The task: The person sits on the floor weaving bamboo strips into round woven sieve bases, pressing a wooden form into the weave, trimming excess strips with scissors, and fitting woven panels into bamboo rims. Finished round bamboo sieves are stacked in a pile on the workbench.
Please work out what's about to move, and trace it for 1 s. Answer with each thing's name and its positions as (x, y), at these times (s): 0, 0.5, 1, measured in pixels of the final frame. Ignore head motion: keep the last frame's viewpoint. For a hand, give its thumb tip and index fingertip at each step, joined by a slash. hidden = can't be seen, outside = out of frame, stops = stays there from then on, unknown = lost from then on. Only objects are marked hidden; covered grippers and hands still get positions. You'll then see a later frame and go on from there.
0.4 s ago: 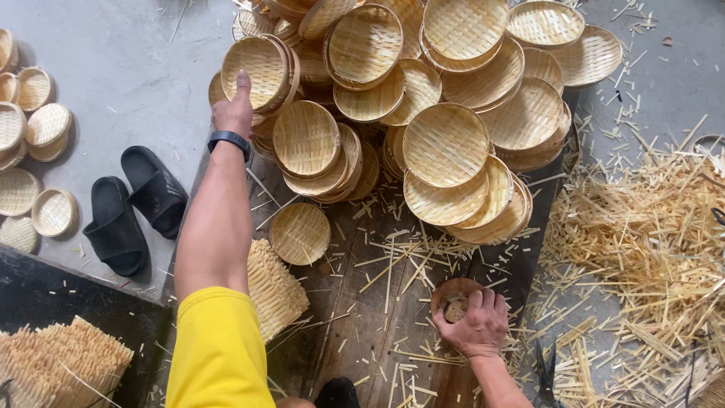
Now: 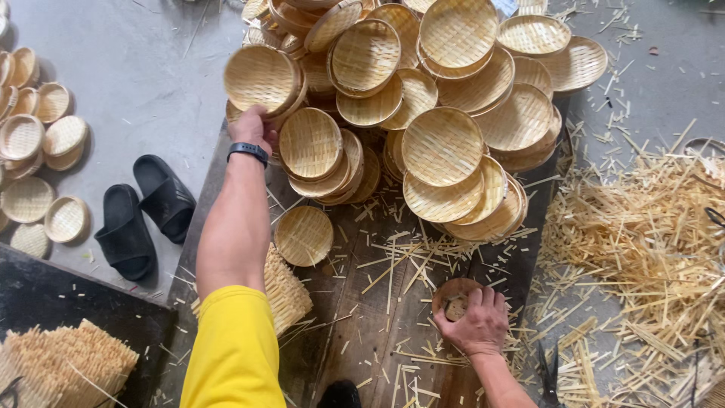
small stack of round bamboo sieves: (261, 79) (247, 98) (256, 95)
left hand: (257, 99)/(254, 102) (247, 109)/(221, 118) (246, 125)/(241, 148)

